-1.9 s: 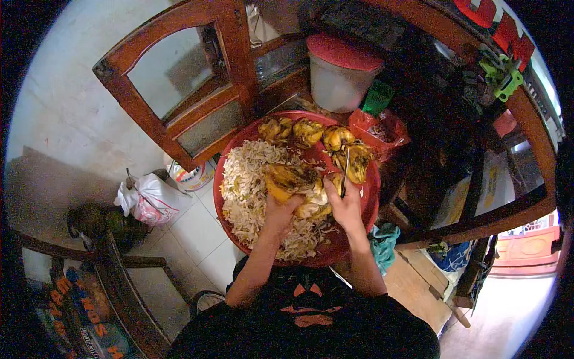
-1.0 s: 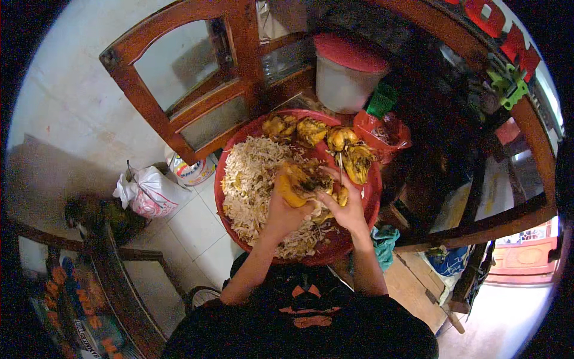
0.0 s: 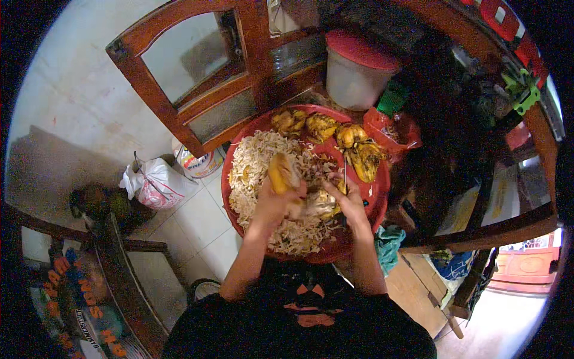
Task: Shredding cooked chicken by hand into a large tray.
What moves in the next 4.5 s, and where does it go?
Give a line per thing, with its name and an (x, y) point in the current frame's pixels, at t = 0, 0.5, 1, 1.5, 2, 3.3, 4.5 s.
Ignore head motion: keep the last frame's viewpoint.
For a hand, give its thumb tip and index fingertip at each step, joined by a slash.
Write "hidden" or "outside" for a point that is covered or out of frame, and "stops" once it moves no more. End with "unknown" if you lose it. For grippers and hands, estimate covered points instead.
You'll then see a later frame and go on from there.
black-handled knife: (345, 178) (350, 198) (353, 217) (345, 200) (343, 193) (321, 174) (326, 184)
yellow cooked chicken carcass: (323, 201) (307, 210) (328, 196) (323, 184) (319, 181) (304, 183) (306, 182)
small yellow-skinned chicken piece: (283, 174) (259, 143) (282, 147) stops
left hand: (297, 191)/(288, 168) (265, 154)/(255, 135) (288, 163)/(283, 150) (325, 204)/(317, 181) (320, 197)/(309, 180) (300, 196)/(288, 179) (301, 207)/(297, 183)
right hand: (327, 187)/(332, 176) (320, 220)/(324, 195) (340, 196)/(333, 192) (336, 192)/(329, 187) (329, 194)/(329, 184) (308, 194)/(314, 171) (307, 194)/(318, 167)

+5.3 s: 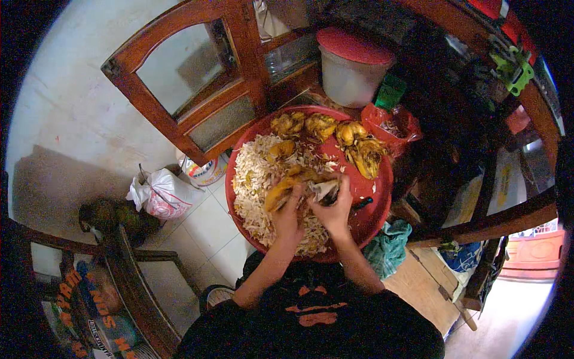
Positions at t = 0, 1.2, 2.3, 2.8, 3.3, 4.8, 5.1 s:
black-handled knife: (330, 197) (366, 218) (354, 189) (356, 189) (404, 195) (319, 207) (320, 209)
yellow cooked chicken carcass: (311, 184) (368, 189) (317, 187) (332, 190) (360, 173) (371, 182) (371, 182)
long chicken breast piece: (280, 193) (262, 128) (271, 142) stops
pale bony chicken piece: hidden hidden hidden (349, 187) (389, 196) (309, 202) (307, 201)
left hand: (299, 189)/(286, 179) (266, 146)/(255, 131) (311, 177)/(305, 166) (326, 191)/(319, 173) (343, 175)/(344, 163) (300, 199)/(299, 203) (301, 197)/(297, 202)
right hand: (313, 194)/(331, 177) (372, 192)/(369, 189) (338, 181)/(340, 172) (343, 198)/(347, 178) (382, 203)/(389, 188) (316, 197)/(311, 195) (325, 191)/(324, 185)

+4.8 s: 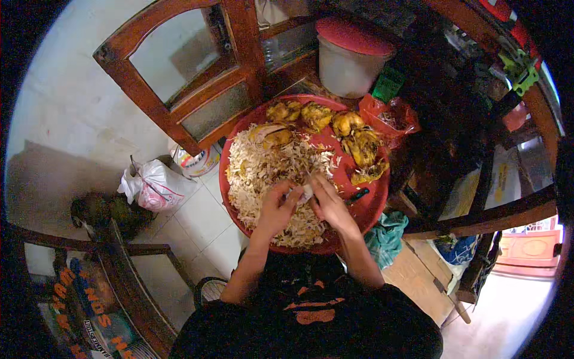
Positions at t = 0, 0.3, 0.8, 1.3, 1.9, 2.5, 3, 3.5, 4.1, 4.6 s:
black-handled knife: (316, 197) (316, 200) (316, 203) (316, 203) (315, 202) hidden hidden (319, 205) (316, 212) hidden
pale bony chicken piece: (305, 192) (304, 191) (302, 193) (299, 187) (305, 199) (268, 186) (282, 186) (291, 186) stops
left hand: (296, 189)/(295, 193) (298, 188)/(293, 193) (299, 189)/(297, 194) (293, 184)/(290, 190) (297, 189)/(295, 192) (258, 176)/(271, 163) (270, 179)/(278, 169) (288, 192)/(286, 176) (289, 199)/(291, 190) (284, 199)/(287, 192)
right hand: (312, 187)/(307, 185) (322, 181)/(321, 175) (311, 194)/(307, 180) (308, 202)/(304, 186) (309, 191)/(305, 185) (310, 192)/(311, 172) (307, 189)/(301, 174) (313, 191)/(309, 171) (312, 202)/(304, 185) (317, 196)/(315, 175)

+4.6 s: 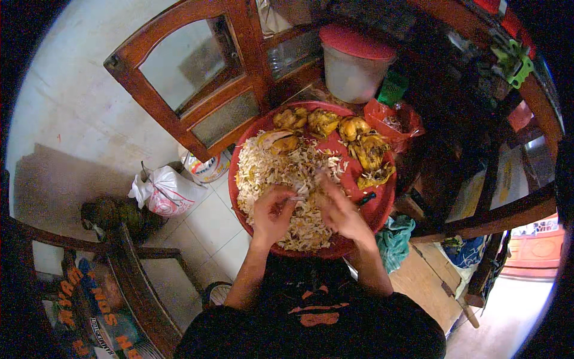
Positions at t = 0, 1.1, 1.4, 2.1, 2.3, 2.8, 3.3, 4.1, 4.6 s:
pale bony chicken piece: (298, 192) (297, 189) (293, 188) (299, 193) (297, 191) (290, 197) (293, 191) (303, 202) (266, 183)
left hand: (291, 203)/(293, 197) (290, 204)/(294, 199) (290, 205)/(296, 201) (294, 209)/(303, 202) (292, 203)/(296, 193) (279, 194)/(284, 189) (284, 194)/(284, 191) (298, 202)/(299, 197) (269, 186)/(268, 180)
right hand: (323, 200)/(321, 180) (315, 203)/(304, 190) (325, 188)/(322, 174) (326, 190)/(322, 179) (323, 196)/(318, 178) (305, 215)/(300, 186) (311, 206)/(306, 181) (311, 210)/(309, 193) (316, 218)/(317, 199)

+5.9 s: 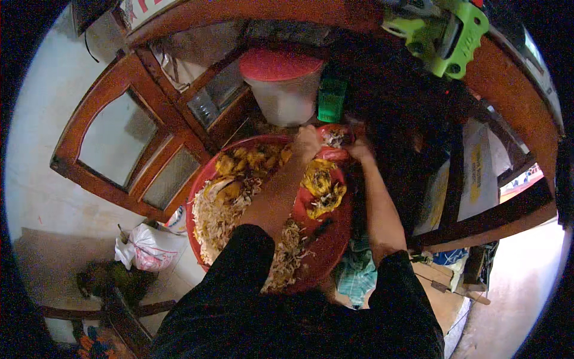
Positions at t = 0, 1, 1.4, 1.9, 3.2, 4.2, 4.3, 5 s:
black-handled knife: hidden (398, 122) hidden hidden (330, 230) (329, 227) (325, 225) (333, 197)
yellow cooked chicken carcass: (326, 202) (326, 202) (326, 202) (344, 197) (306, 209) (311, 212) (308, 210) (320, 204)
red plastic bag of bones: (335, 142) (353, 134) (316, 133) (335, 136) stops
left hand: (328, 136)/(320, 132) (335, 122)/(321, 106) (305, 126)/(301, 116) (338, 218)/(335, 197) (309, 217)/(297, 190) (300, 222)/(296, 215) (296, 217)/(292, 211) (262, 210)/(252, 196)
right hand: (356, 137)/(364, 128) (382, 133)/(401, 119) (340, 125)/(351, 111) (394, 122)/(392, 120) (317, 201)/(320, 195) (330, 197)/(335, 194) (328, 195)/(328, 196) (313, 201)/(322, 191)

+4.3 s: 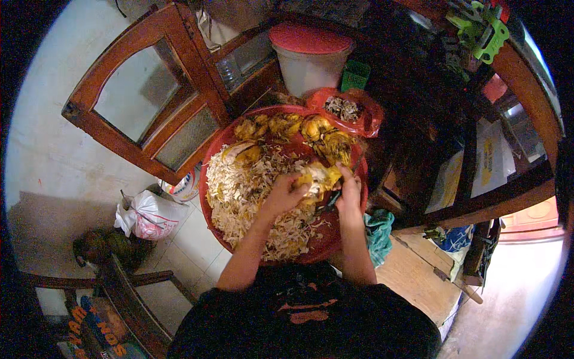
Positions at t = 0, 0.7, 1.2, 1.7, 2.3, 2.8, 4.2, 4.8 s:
black-handled knife: (335, 197) (347, 167) (297, 185) (292, 222) (327, 227) hidden hidden hidden
yellow cooked chicken carcass: (319, 180) (333, 174) (325, 196) (325, 196) (323, 193) (329, 176) stops
yellow chicken meat chunk: hidden (264, 168) (256, 168) (255, 186) (210, 196) (252, 204) (268, 208) (271, 208)
knife with black and teal handle: (341, 196) (341, 196) (341, 196) (341, 196) (341, 196) (350, 176) (344, 181) (344, 181)
left hand: (308, 186)/(303, 181) (276, 176)/(266, 162) (263, 175)/(255, 163) (265, 195)/(262, 183) (205, 196)/(206, 185) (253, 206)/(250, 196) (268, 215)/(263, 202) (273, 215)/(267, 206)
right hand: (340, 166)/(339, 167) (328, 170)/(335, 161) (288, 190)/(289, 187) (282, 203)/(282, 199) (312, 206)/(312, 203) (344, 191)/(354, 174) (283, 210)/(278, 198) (283, 201)/(288, 188)

